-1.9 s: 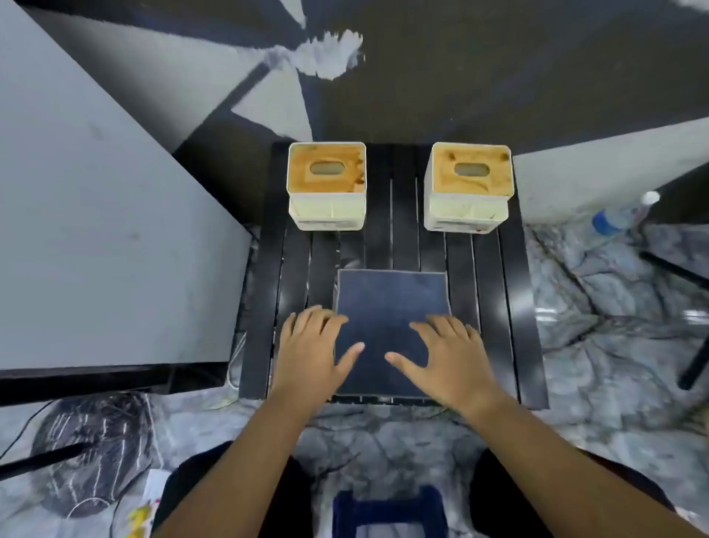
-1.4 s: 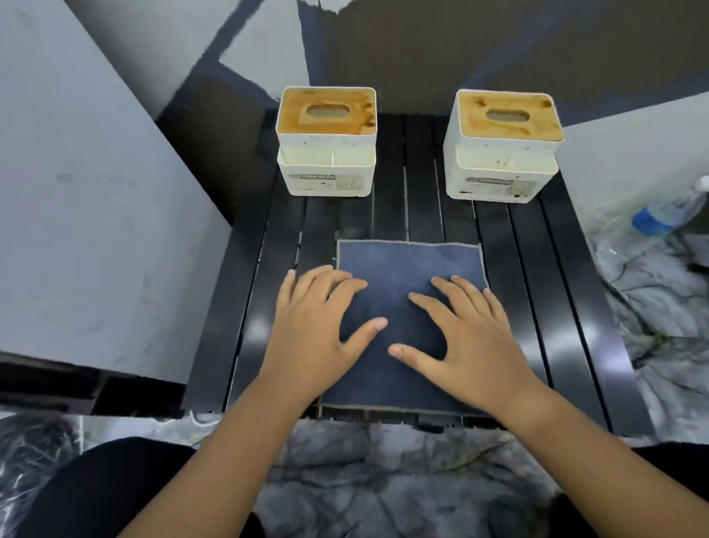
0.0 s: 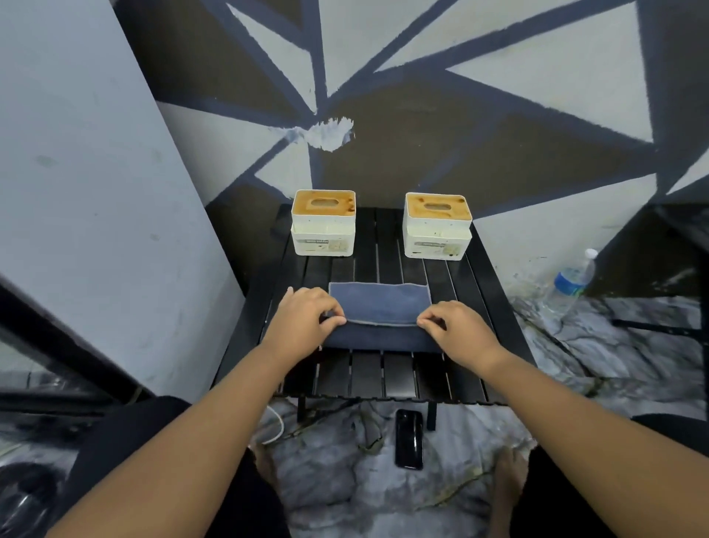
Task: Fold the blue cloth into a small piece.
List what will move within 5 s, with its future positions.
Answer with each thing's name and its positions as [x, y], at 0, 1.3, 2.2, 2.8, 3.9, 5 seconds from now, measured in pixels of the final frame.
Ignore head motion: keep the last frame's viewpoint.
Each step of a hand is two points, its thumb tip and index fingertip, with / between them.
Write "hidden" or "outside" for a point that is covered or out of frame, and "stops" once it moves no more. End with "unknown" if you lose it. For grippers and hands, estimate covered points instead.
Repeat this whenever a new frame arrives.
blue cloth: [380, 317] [381, 310] [380, 299] [380, 297] [365, 290] [337, 294]
left hand: [342, 318]/[339, 321] [332, 294]/[331, 295] [334, 295]/[334, 295] [332, 282]/[330, 281] [303, 291]/[300, 284] [303, 289]/[301, 282]
right hand: [422, 324]/[420, 329] [415, 295]/[419, 297] [427, 297]/[423, 295] [420, 282]/[420, 279] [389, 264]/[389, 259] [323, 295]/[324, 282]

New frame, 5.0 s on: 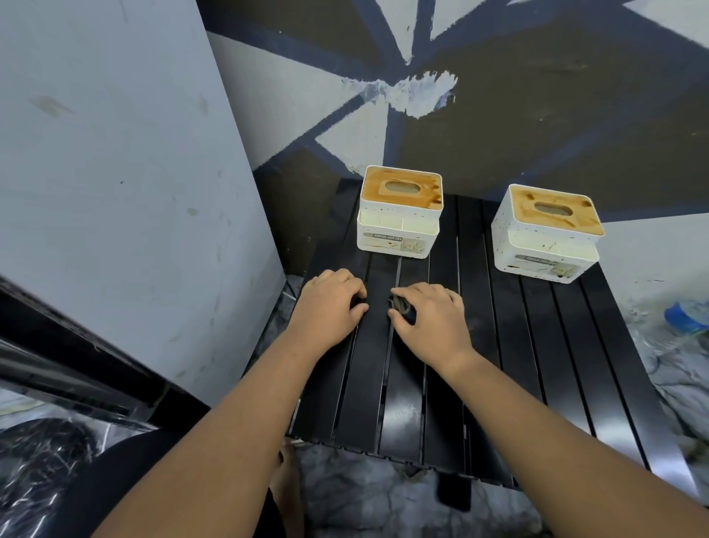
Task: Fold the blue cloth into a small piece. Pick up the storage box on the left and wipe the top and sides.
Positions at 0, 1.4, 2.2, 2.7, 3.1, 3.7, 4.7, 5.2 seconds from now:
blue cloth: [405, 310] [484, 344] [520, 358] [521, 368] [522, 376] stops
white storage box with wooden lid: [399, 212] [399, 212] [399, 212] [399, 212] [399, 212] [403, 216] [457, 334] [460, 338]
left hand: [366, 300]/[364, 290] [366, 313]/[363, 301] [365, 313]/[361, 301] [373, 287]/[368, 279] [362, 233]/[361, 214] [376, 227]/[372, 200] [423, 360]/[422, 321] [439, 346]/[435, 315]
right hand: [391, 312]/[393, 293] [427, 361]/[430, 345] [496, 380]/[501, 380] [475, 335]/[484, 333] [438, 260]/[444, 243] [421, 244]/[436, 211] [491, 390]/[506, 344] [536, 350]/[539, 332]

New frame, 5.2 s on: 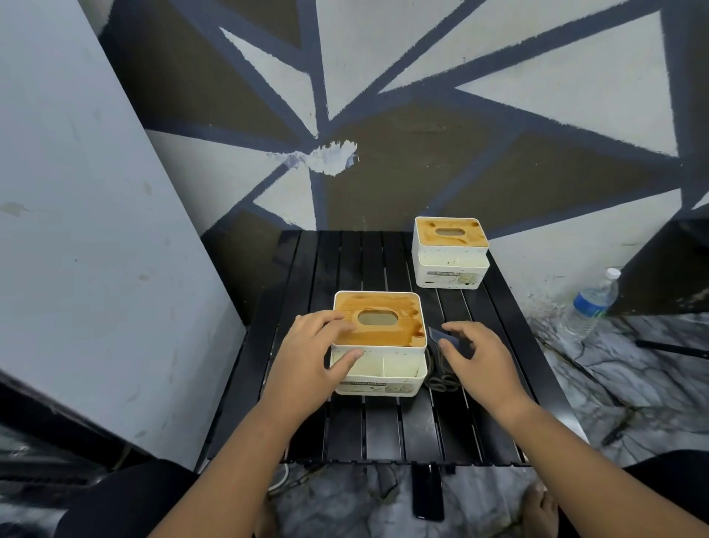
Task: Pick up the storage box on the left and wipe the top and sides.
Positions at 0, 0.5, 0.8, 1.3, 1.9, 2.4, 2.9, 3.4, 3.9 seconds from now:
blue cloth: [444, 359] [444, 360] [450, 357] [451, 343] [453, 342] [428, 319] [428, 344] [427, 355] [420, 353]
left hand: [359, 351]/[354, 328] [376, 347]/[370, 325] [375, 347]/[369, 326] [376, 347]/[371, 326] [375, 347]/[370, 324] [380, 345]/[373, 322] stops
right hand: [443, 343]/[443, 329] [446, 342]/[445, 339] [460, 340]/[459, 339] [441, 333]/[452, 322] [453, 334]/[453, 324] [415, 300]/[409, 290] [410, 333]/[402, 326] [412, 339]/[402, 330] [408, 334]/[399, 327]

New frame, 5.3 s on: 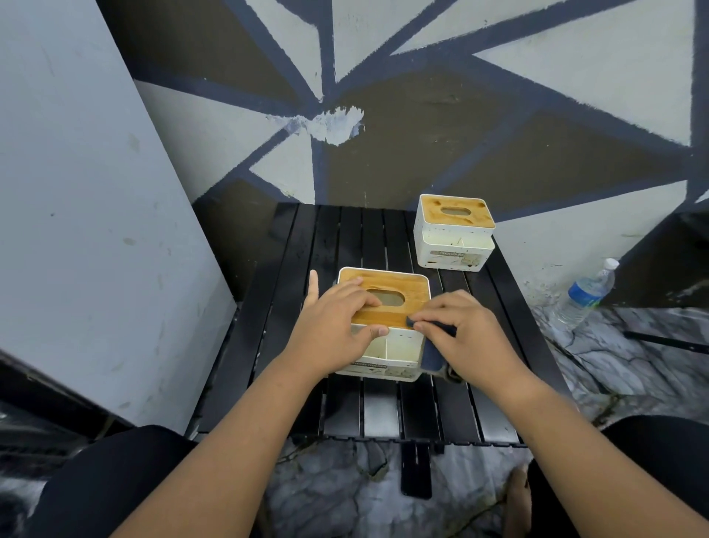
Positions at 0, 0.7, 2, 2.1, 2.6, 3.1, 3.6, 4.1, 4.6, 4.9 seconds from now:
blue cloth: [433, 348] [431, 344] [372, 339] [376, 339] [400, 326] [377, 336] [371, 298] [368, 301] [367, 300] [361, 290]
left hand: [386, 323]/[377, 302] [387, 326]/[378, 300] [343, 331]/[336, 323] [343, 330]/[336, 321] [347, 330]/[340, 322] [348, 331]/[342, 320] [353, 330]/[345, 321] [354, 327]/[342, 321] stops
right hand: [420, 327]/[411, 320] [417, 322]/[407, 317] [361, 316]/[354, 314] [362, 314]/[353, 313] [392, 298]/[385, 295] [366, 323]/[358, 317] [353, 275]/[347, 274] [349, 280]/[341, 279] [347, 282]/[339, 280] [341, 269]/[335, 269]

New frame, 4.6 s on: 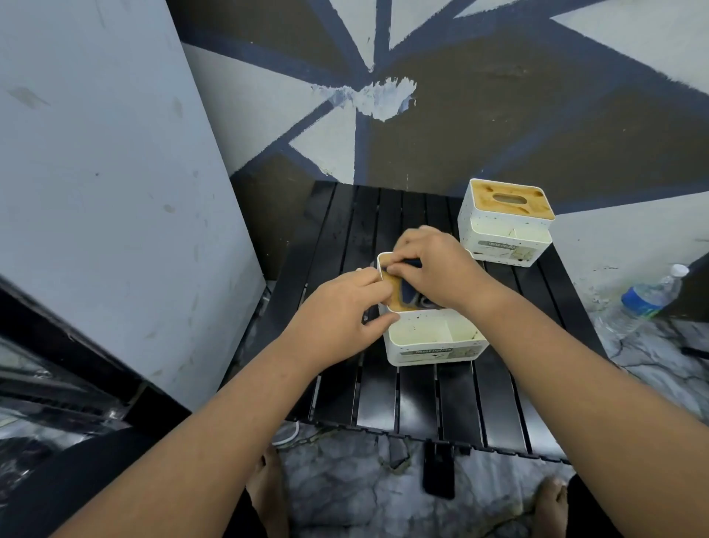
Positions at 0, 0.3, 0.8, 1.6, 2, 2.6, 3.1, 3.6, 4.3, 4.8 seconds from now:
blue cloth: [411, 287] [405, 277] [455, 278] [436, 284] [433, 295] [489, 313] [441, 305] [471, 297] [447, 305] [455, 314]
white storage box with wooden lid: [432, 308] [430, 306] [440, 308] [440, 307] [438, 307] [445, 310] [441, 309] [450, 311] stops
left hand: [394, 316]/[383, 308] [394, 314]/[381, 307] [407, 316]/[393, 308] [409, 318]/[395, 308] [408, 316]/[392, 307] [414, 320]/[400, 312] [414, 321]/[399, 312] [417, 321]/[402, 278] [423, 328]/[401, 259] [427, 330]/[407, 266]
right hand: [391, 266]/[382, 264] [385, 252]/[378, 251] [453, 242]/[446, 245] [421, 259]/[414, 258] [412, 275]/[404, 272] [468, 290]/[457, 288] [423, 275]/[414, 275] [456, 264]/[448, 257] [425, 293]/[408, 286] [432, 301]/[419, 294]

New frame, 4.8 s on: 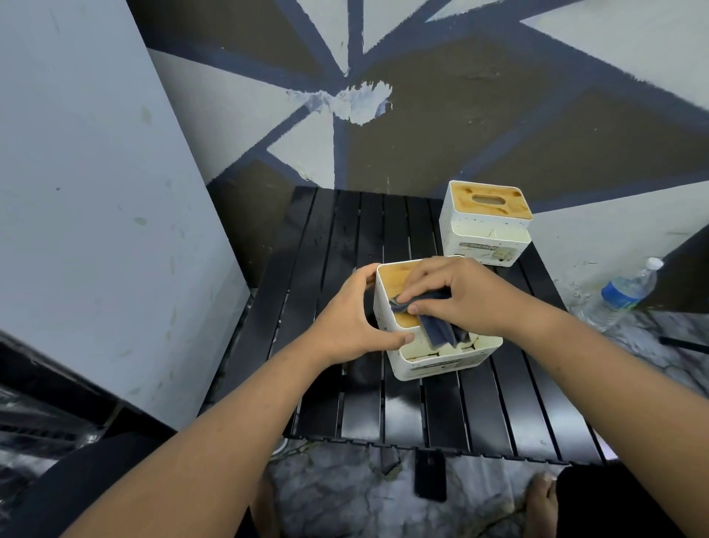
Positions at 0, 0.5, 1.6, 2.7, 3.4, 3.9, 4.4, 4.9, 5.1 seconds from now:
blue cloth: [436, 319] [443, 335] [442, 331] [456, 337] [481, 325] [492, 297] [481, 312] [438, 305] [439, 310]
white storage box with wooden lid: [435, 318] [432, 320] [440, 323] [437, 320] [439, 321] [446, 324] stops
left hand: [409, 336]/[387, 272] [412, 341]/[392, 272] [418, 344]/[396, 275] [423, 345]/[396, 274] [422, 346]/[396, 273] [423, 348]/[398, 273] stops
right hand: [413, 307]/[399, 301] [422, 326]/[407, 322] [420, 315]/[405, 312] [445, 312]/[433, 306] [469, 302]/[457, 295] [472, 274]/[465, 268] [450, 282]/[448, 281] [408, 275]/[409, 279] [406, 286]/[404, 286]

